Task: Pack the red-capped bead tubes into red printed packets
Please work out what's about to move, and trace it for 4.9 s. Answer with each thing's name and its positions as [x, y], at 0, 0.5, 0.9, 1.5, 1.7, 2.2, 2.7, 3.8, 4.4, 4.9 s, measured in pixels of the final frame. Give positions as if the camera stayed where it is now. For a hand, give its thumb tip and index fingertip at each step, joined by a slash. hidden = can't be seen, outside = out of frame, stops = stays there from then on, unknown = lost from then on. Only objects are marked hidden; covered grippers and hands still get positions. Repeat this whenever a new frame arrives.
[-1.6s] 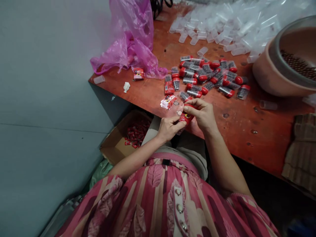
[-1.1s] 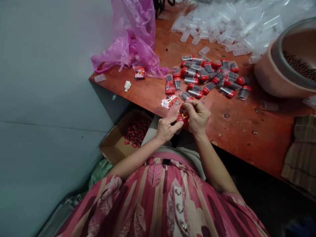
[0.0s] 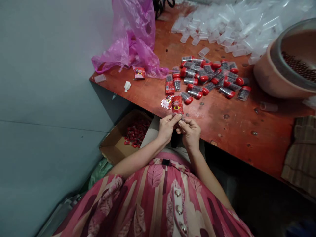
red printed packet: [177, 106] [179, 107] [178, 105] [180, 106] [179, 106] [175, 107] [175, 106] [176, 108] [176, 113] [178, 116]
red-capped bead tube: [179, 118] [180, 117] [181, 119] [184, 117] [183, 118] [182, 120] [181, 120] [179, 121] [178, 124] [178, 120]
left hand: [182, 115]/[182, 119] [182, 116]/[182, 121] [177, 109]/[180, 110] [179, 117]/[180, 112] [180, 118]/[182, 114] [179, 117]/[180, 116] [178, 116]/[177, 117] [180, 116]/[181, 120] [182, 120]/[185, 119] [181, 120]/[180, 127]
right hand: [180, 122]/[182, 122] [182, 122]/[184, 122] [184, 120]/[181, 121] [183, 122]/[181, 121] [182, 123]/[180, 120] [180, 126]/[181, 119] [179, 126]/[180, 120] [182, 124]/[180, 127] [182, 125]/[178, 129] [182, 125]/[183, 127]

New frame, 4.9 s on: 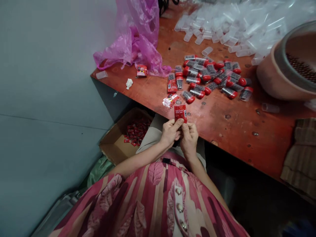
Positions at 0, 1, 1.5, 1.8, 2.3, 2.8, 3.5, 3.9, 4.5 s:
red printed packet: hidden [171, 99] [172, 100] [176, 108] [172, 119] [169, 108] [174, 106] [180, 103] [182, 103]
red-capped bead tube: [188, 97] [188, 97] [188, 97] [188, 97] [189, 103] [191, 111] [184, 117] [186, 117] [183, 117]
left hand: [184, 119]/[182, 125] [165, 110]/[163, 102] [171, 100]/[173, 97] [175, 109]/[175, 103] [174, 118]/[172, 123] [170, 106]/[170, 108] [179, 106]/[177, 109] [184, 108]/[183, 111] [185, 109]/[188, 115]
right hand: [185, 123]/[184, 125] [170, 118]/[170, 120] [178, 107]/[179, 105] [178, 105]/[180, 100] [188, 97]/[180, 95] [194, 115]/[196, 114] [187, 122]/[188, 119] [187, 121]/[189, 119] [186, 121]/[186, 122]

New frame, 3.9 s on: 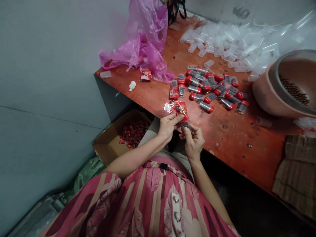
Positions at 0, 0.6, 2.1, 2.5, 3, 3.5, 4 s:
red printed packet: [181, 111] [183, 111] [179, 119] [165, 119] hidden hidden hidden
red-capped bead tube: [186, 124] [183, 124] [181, 127] [166, 122] hidden hidden hidden
red printed packet: hidden hidden hidden hidden [174, 106] [181, 108] [173, 118]
left hand: [185, 115]/[183, 118] [186, 117]/[188, 122] [182, 123]/[179, 129] [167, 123]/[168, 126] [172, 110]/[172, 103] [177, 111]/[180, 107] [173, 114]/[173, 118]
right hand: [186, 128]/[188, 126] [185, 128]/[185, 128] [182, 129]/[184, 129] [170, 128]/[172, 127] [173, 128]/[173, 129] [185, 116]/[188, 111] [178, 113]/[182, 108]

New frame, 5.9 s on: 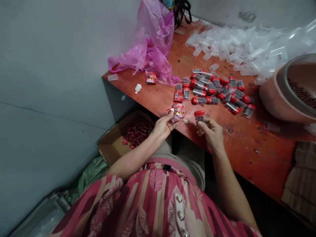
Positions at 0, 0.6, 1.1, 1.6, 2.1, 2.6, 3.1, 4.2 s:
red printed packet: [175, 117] [183, 116] [183, 114] [183, 112] [183, 116] [188, 114] [191, 113] [191, 110]
red-capped bead tube: [200, 118] [187, 128] [189, 127] [192, 127] [194, 132] [194, 129] stops
left hand: [172, 114]/[173, 115] [184, 114]/[183, 119] [189, 116]/[188, 122] [188, 112]/[190, 115] [189, 115]/[189, 119] [192, 119]/[190, 121] [190, 121]/[188, 126] [191, 116]/[193, 119]
right hand: [199, 122]/[199, 122] [186, 132]/[187, 132] [186, 133]/[186, 132] [188, 133]/[189, 130] [191, 136]/[191, 134] [190, 132]/[191, 128] [191, 130]/[189, 131] [195, 128]/[185, 130]

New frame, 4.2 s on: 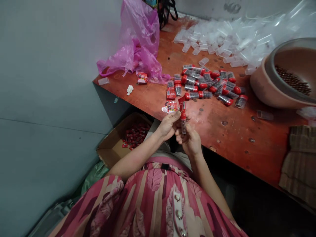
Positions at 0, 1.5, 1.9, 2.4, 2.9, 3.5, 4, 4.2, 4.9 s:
red printed packet: [182, 106] [176, 107] [177, 109] [178, 107] [176, 109] [186, 115] [191, 118] [188, 119] [182, 125]
red-capped bead tube: [183, 122] [183, 123] [182, 124] [183, 123] [184, 122] [201, 122] stops
left hand: [182, 112]/[185, 115] [178, 118]/[176, 113] [178, 119]/[180, 119] [180, 118]/[181, 112] [183, 109]/[179, 110] [191, 114]/[187, 118] [191, 116]/[189, 122] [189, 117]/[182, 125] [183, 123]/[181, 126]
right hand: [188, 124]/[179, 127] [182, 128]/[182, 122] [180, 128]/[183, 120] [182, 128]/[184, 121] [188, 126]/[184, 123] [201, 118]/[200, 114] [196, 119]/[198, 115] [201, 117]/[203, 111] [208, 122]/[198, 115]

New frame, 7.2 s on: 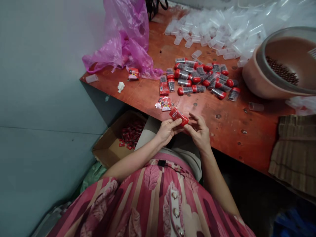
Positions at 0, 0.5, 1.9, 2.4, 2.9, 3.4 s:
red printed packet: [178, 117] [181, 114] [176, 121] [170, 123] [163, 122] [171, 121]
red-capped bead tube: [182, 119] [183, 117] [178, 122] [172, 124] [164, 123] [172, 121]
left hand: [181, 119]/[182, 121] [180, 116]/[184, 119] [171, 117]/[173, 112] [164, 117]/[166, 114] [155, 116]/[157, 115] [164, 119]/[164, 119]
right hand: [185, 125]/[189, 115] [183, 126]/[186, 121] [185, 121]/[183, 118] [178, 123]/[175, 120] [168, 125]/[169, 119] [179, 119]/[180, 120]

